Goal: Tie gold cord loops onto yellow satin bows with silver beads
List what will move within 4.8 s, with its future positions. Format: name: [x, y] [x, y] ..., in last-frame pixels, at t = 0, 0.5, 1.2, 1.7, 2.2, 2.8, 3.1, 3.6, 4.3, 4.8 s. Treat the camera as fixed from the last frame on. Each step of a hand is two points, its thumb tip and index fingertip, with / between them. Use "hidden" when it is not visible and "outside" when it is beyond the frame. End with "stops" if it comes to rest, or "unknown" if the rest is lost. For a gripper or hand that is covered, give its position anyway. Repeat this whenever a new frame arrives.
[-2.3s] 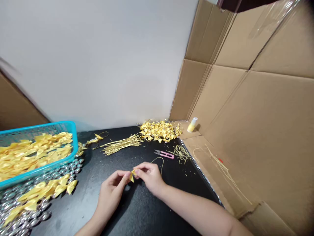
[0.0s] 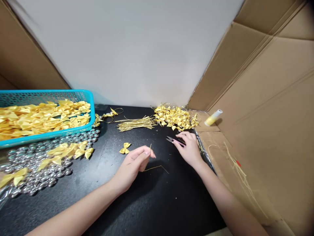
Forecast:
gold cord with needle: [150, 168] [151, 168] [152, 163] [152, 163] [154, 162] [155, 162] [154, 162] [164, 167] [161, 172] [139, 166]
pink thread snips: [176, 142] [176, 140] [165, 156] [169, 150] [165, 156] [166, 156] [174, 144] [202, 135] [202, 150] [185, 143]
left hand: [151, 149]/[152, 159] [154, 154]/[156, 162] [156, 157]/[158, 166] [157, 156]/[159, 166] [157, 156]/[158, 167] [157, 159]/[158, 169] [157, 158]/[159, 168] [165, 168]/[167, 179] [167, 152]/[166, 147] [101, 122]/[109, 121]
right hand: [174, 141]/[174, 138] [176, 142]/[175, 142] [166, 158]/[165, 158] [172, 150]/[171, 152] [167, 158]/[165, 158] [167, 157]/[166, 159] [176, 146]/[176, 146] [198, 134]/[194, 135] [190, 139]/[180, 146] [181, 144]/[181, 143]

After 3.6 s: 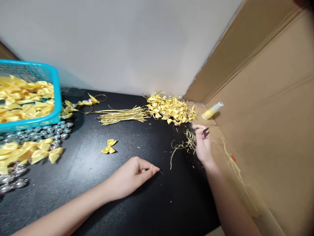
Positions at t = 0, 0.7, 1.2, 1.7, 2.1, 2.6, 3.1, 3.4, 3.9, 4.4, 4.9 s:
yellow satin bow: [109, 147] [109, 147] [109, 147] [109, 147] [109, 147] [109, 147] [111, 146] [106, 105] hidden hidden hidden
gold cord with needle: [158, 170] [153, 178] [122, 186] hidden [78, 176] [124, 154] [136, 158] [143, 160] hidden hidden hidden
pink thread snips: [202, 131] [203, 150] [182, 140] [175, 146] [186, 154] stops
left hand: [159, 171]/[161, 182] [163, 157]/[161, 148] unknown
right hand: [197, 129]/[192, 131] [190, 137]/[178, 145] [177, 141]/[177, 139] [177, 145]/[174, 143] [114, 138]/[78, 158] [211, 91]/[216, 122] [181, 101]/[149, 95] [158, 96]/[152, 99] unknown

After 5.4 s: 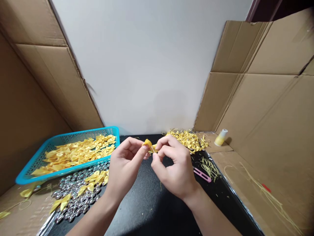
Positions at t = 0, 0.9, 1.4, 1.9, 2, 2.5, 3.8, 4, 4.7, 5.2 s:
left hand: [150, 145]/[146, 150] [145, 152]/[147, 150] [145, 152]/[147, 152] [146, 153]/[146, 151] [146, 152]/[146, 151] [145, 153]/[145, 152] [145, 153]/[145, 152] [145, 153]/[145, 152] [144, 152]/[144, 151] [143, 155]/[144, 153]

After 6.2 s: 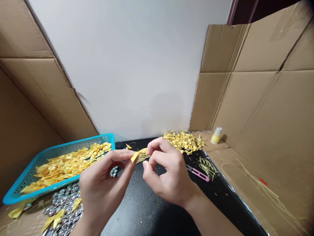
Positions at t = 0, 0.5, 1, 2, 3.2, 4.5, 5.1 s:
right hand: [148, 164]/[154, 176] [149, 164]/[154, 176] [149, 163]/[150, 177] [148, 167]/[149, 184] [147, 166]/[150, 182] stops

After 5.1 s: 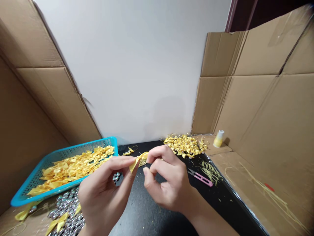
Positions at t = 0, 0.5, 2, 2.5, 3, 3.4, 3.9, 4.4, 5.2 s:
yellow satin bow: [138, 159] [138, 158] [149, 157] [152, 160] [170, 181] [175, 183] [163, 192] [162, 190] [159, 191]
gold cord with needle: hidden hidden [153, 172] [159, 175] [177, 159] [183, 158] [175, 180] [178, 178] [170, 185]
left hand: [135, 165]/[135, 165] [134, 165]/[135, 164] [142, 161]/[146, 161] [147, 160]/[152, 160] [166, 178]/[167, 183] [171, 183]/[171, 188] [162, 203]/[165, 198] [160, 217]/[166, 195] [115, 184]/[117, 184]
right hand: [150, 169]/[152, 184] [149, 169]/[149, 183] [150, 157]/[156, 151] [149, 151]/[153, 155] [185, 123]/[186, 127] [195, 121]/[193, 123] [175, 162]/[176, 160] [193, 161]/[193, 160] [179, 176]/[180, 175]

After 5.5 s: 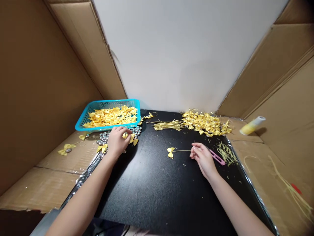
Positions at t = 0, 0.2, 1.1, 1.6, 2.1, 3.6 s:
silver bead: hidden hidden [142, 143] [153, 148] [164, 154] [164, 154]
left hand: [129, 133]/[131, 135] [134, 135]/[135, 136] [148, 143]/[147, 144] [169, 157]/[176, 156] [169, 153]/[169, 156] [175, 178]/[185, 171]
right hand: [192, 146]/[192, 145] [191, 147]/[192, 146] [192, 145]/[190, 146] [191, 145]/[189, 147] [191, 145]/[189, 147] [199, 141]/[200, 144]

